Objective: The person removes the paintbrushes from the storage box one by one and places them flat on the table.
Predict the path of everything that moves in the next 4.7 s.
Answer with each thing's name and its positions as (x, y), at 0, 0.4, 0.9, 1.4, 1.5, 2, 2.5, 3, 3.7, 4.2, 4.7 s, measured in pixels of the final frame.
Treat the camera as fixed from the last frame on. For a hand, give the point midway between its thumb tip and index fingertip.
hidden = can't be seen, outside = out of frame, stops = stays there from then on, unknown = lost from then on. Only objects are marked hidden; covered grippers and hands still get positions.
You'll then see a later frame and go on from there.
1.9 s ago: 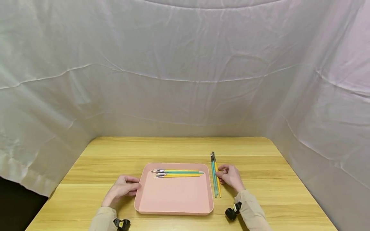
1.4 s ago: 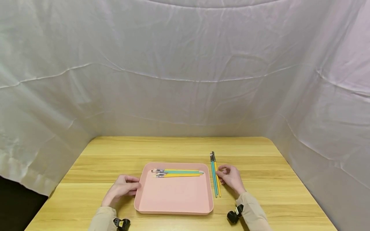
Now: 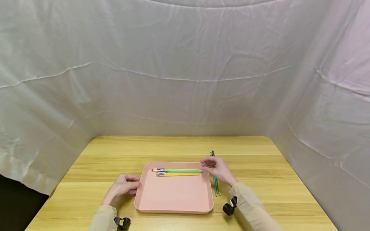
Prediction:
right hand: (202, 166) (192, 166) (183, 170) (183, 173) (183, 174) stops

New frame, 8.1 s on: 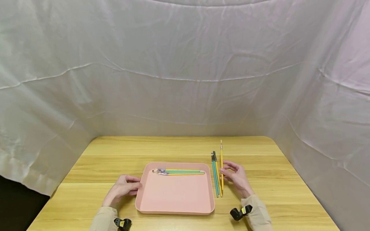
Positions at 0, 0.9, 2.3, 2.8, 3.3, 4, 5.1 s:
yellow flat paintbrush: (222, 167) (224, 171) (222, 174) (223, 175) stops
right hand: (222, 166) (224, 172) (222, 173) (222, 173) (222, 173) (219, 166) (197, 165)

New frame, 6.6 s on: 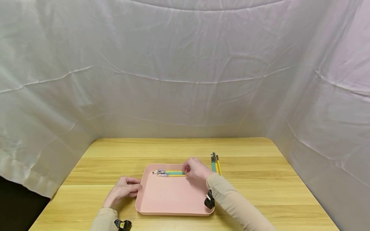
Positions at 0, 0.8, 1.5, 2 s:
right hand: (186, 173) (186, 174) (183, 177) (181, 178)

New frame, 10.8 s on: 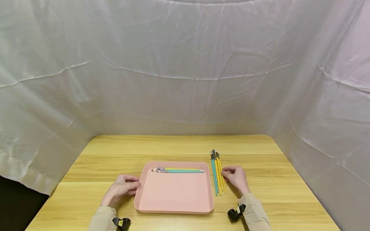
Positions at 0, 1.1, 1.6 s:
right hand: (223, 171) (221, 166) (211, 164)

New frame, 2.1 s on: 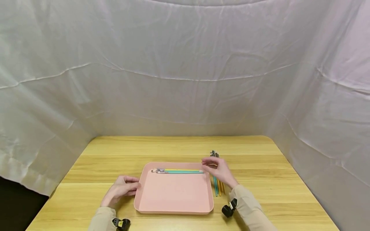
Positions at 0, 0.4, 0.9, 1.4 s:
right hand: (203, 164) (196, 164) (189, 165) (183, 165)

